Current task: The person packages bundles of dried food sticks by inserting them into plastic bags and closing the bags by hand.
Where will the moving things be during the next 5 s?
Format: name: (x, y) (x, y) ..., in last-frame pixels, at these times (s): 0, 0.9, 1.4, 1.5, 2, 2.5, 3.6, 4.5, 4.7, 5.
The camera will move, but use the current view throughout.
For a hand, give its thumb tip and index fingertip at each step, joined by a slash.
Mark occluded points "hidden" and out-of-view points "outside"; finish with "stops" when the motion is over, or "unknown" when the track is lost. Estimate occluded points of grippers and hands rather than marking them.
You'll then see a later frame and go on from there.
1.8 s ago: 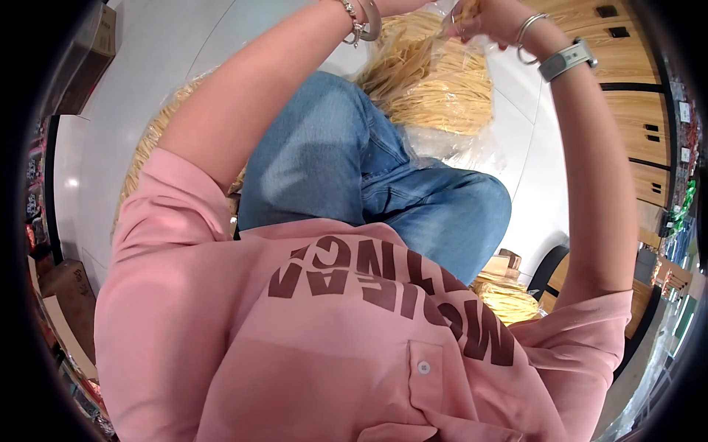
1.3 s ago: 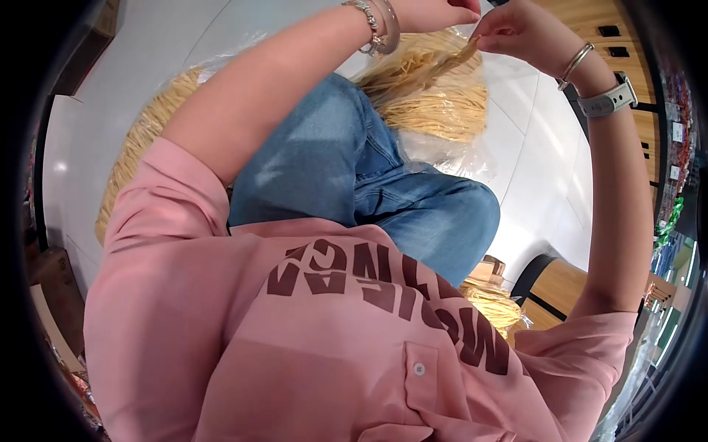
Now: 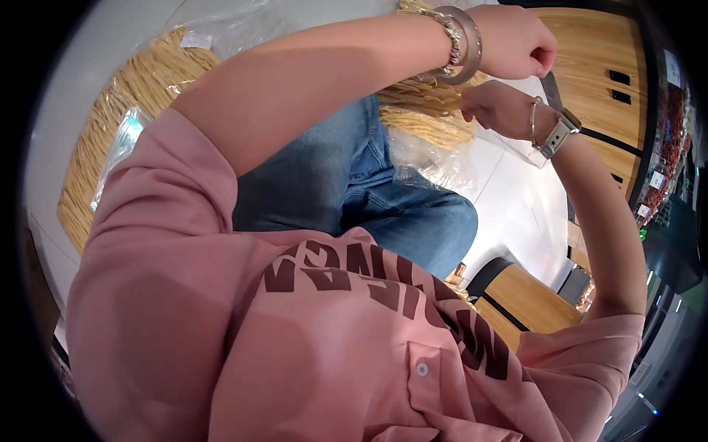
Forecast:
narrow clear bag of dried tofu sticks: (426, 94) (459, 84) (376, 209) (380, 232) (385, 244) (383, 241) (388, 248) (389, 231) stops
left hand: (540, 73)/(537, 71) (597, 202)/(596, 198) (486, 321)/(493, 315) (477, 242)/(475, 230) (410, 132)/(384, 131) (395, 151)/(378, 153) (386, 163)/(390, 159) (391, 156)/(396, 153) stops
right hand: (466, 107)/(469, 115) (529, 160)/(522, 140) (431, 319)/(424, 318) (428, 317)/(418, 319) (430, 330)/(430, 321) (429, 328)/(428, 327) (455, 208)/(453, 194) (425, 138)/(424, 136) (431, 139)/(429, 137) (427, 144)/(424, 141)

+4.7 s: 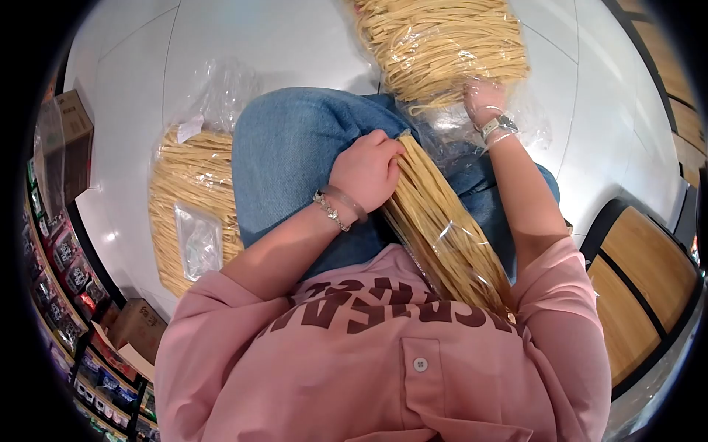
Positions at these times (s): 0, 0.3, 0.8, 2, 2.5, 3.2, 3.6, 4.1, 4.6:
narrow clear bag of dried tofu sticks: (446, 230) (447, 230) (446, 227) (450, 236) (459, 265) (459, 265) (459, 265) (459, 265) (449, 250)
small bunch of dried tofu sticks: hidden (445, 115) (431, 89) (515, 214) (583, 385) (550, 399) (613, 393) (534, 395) (521, 397)
left hand: (392, 160)/(400, 153) (391, 161)/(399, 153) (391, 161)/(400, 152) (390, 159)/(399, 153) (530, 342)/(562, 299) (583, 428)/(610, 401) (533, 398)/(545, 383) (519, 366)/(530, 355) (490, 400)/(498, 395)
right hand: (468, 94)/(467, 90) (467, 101)/(464, 97) (447, 86)/(442, 74) (536, 262)/(527, 253) unknown

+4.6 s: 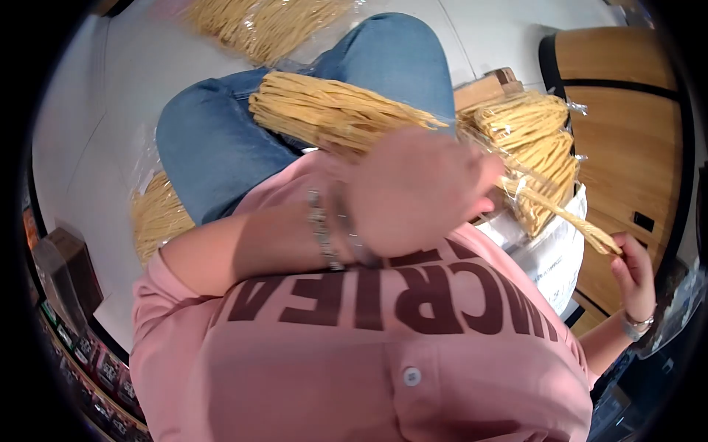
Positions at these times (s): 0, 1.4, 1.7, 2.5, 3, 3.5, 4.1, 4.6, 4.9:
narrow clear bag of dried tofu sticks: (345, 116) (359, 121) (357, 118) (353, 115) (394, 132) (348, 113) (347, 110) stops
left hand: (477, 194)/(477, 176) (506, 238)/(497, 231) (499, 234)/(491, 225) (481, 234)/(486, 220) (288, 86)/(306, 70) (437, 184)/(445, 167) (444, 184)/(451, 172) (441, 186)/(442, 174) (429, 178)/(432, 166)
right hand: (610, 256)/(608, 250) (466, 209)/(450, 178) (435, 185)/(421, 150) (455, 195)/(438, 160) (467, 198)/(465, 188) (446, 170)/(438, 175) (439, 153)/(429, 148) (420, 146)/(404, 135) (417, 141)/(407, 135)

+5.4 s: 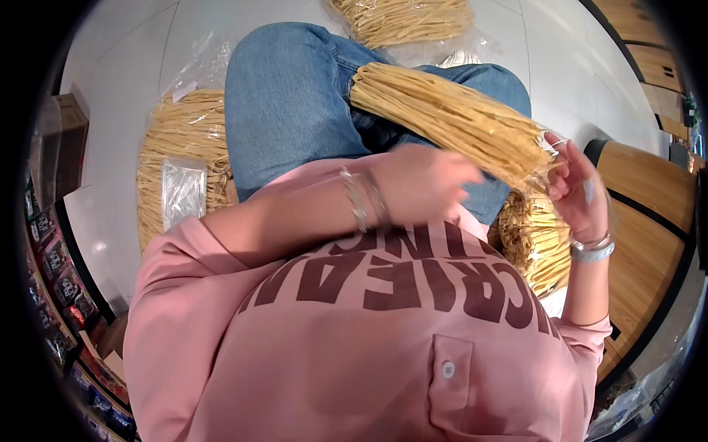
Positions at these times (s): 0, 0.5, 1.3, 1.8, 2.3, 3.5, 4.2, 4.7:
narrow clear bag of dried tofu sticks: (454, 119) (463, 107) (420, 141) (420, 135) (438, 140) (345, 126) (328, 93) (329, 94)
left hand: (451, 191)/(465, 178) (410, 103)/(432, 62) (401, 129)/(415, 112) (395, 111)/(400, 99) (444, 127)/(437, 117) (313, 125)/(301, 104) (295, 94)/(289, 86) (299, 93)/(292, 85)
right hand: (570, 145)/(547, 139) (575, 139)/(556, 138) (546, 185)/(526, 191) (543, 184)/(522, 191) (540, 196)/(524, 185) (519, 99)/(510, 90) (423, 35)/(417, 30) (438, 38)/(435, 28)

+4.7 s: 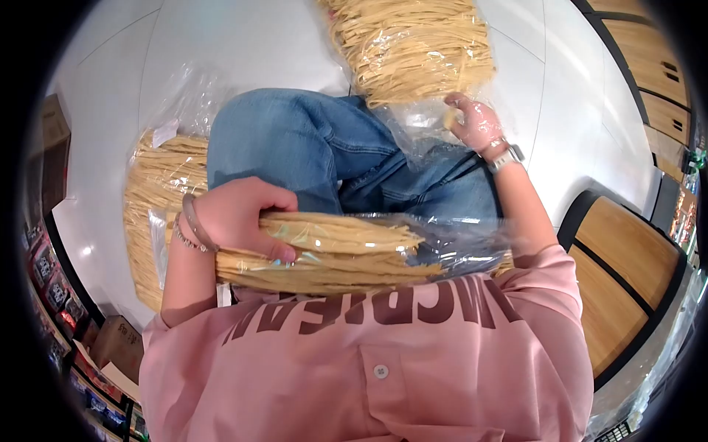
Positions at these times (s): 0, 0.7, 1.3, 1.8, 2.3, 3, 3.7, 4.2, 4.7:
narrow clear bag of dried tofu sticks: (323, 252) (333, 257) (325, 267) (316, 272) (315, 281) (319, 281) (310, 294) (289, 284) (246, 262)
single dried tofu stick: (450, 118) (575, 251) (482, 244) (471, 252) (440, 286) (415, 280) hidden hidden hidden
left hand: (293, 259)/(282, 226) (308, 256)/(296, 239) (298, 274)/(297, 249) (295, 279)/(292, 249) (295, 285)/(293, 255) (295, 286)/(290, 256) (297, 286)/(289, 260) (331, 290)/(311, 254) (364, 300)/(338, 260)
right hand: (449, 118)/(449, 102) (610, 282)/(603, 281) (542, 266)/(531, 271) (546, 272)/(532, 275) (474, 299)/(452, 297) (463, 312)/(452, 284) (425, 315)/(392, 299) (401, 313)/(372, 294) (387, 305)/(369, 286)

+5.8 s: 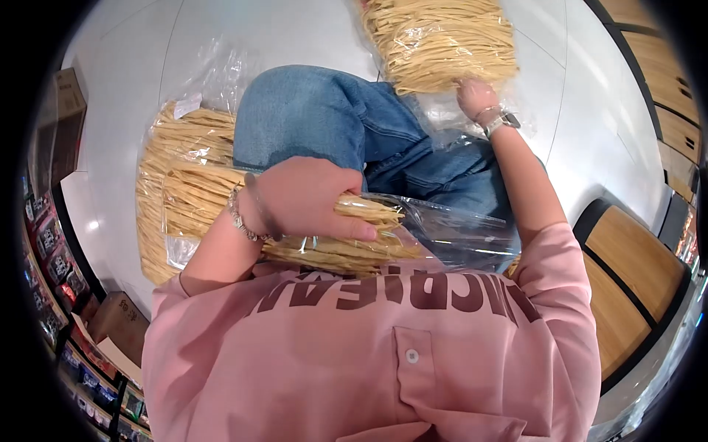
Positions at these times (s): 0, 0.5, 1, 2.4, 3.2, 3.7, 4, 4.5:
narrow clear bag of dried tofu sticks: (310, 227) (308, 219) hidden (320, 260) (318, 277) (314, 275) (315, 267) (314, 258)
single dried tofu stick: hidden hidden (443, 91) (573, 374) (456, 312) (398, 298) (388, 290) (388, 276)
right hand: (463, 91)/(456, 73) (444, 95)/(440, 86) (418, 106)/(413, 95) (601, 381)/(628, 377) (471, 317)/(455, 304) (411, 311)/(404, 295) (395, 311)/(403, 295) (393, 295)/(408, 289)

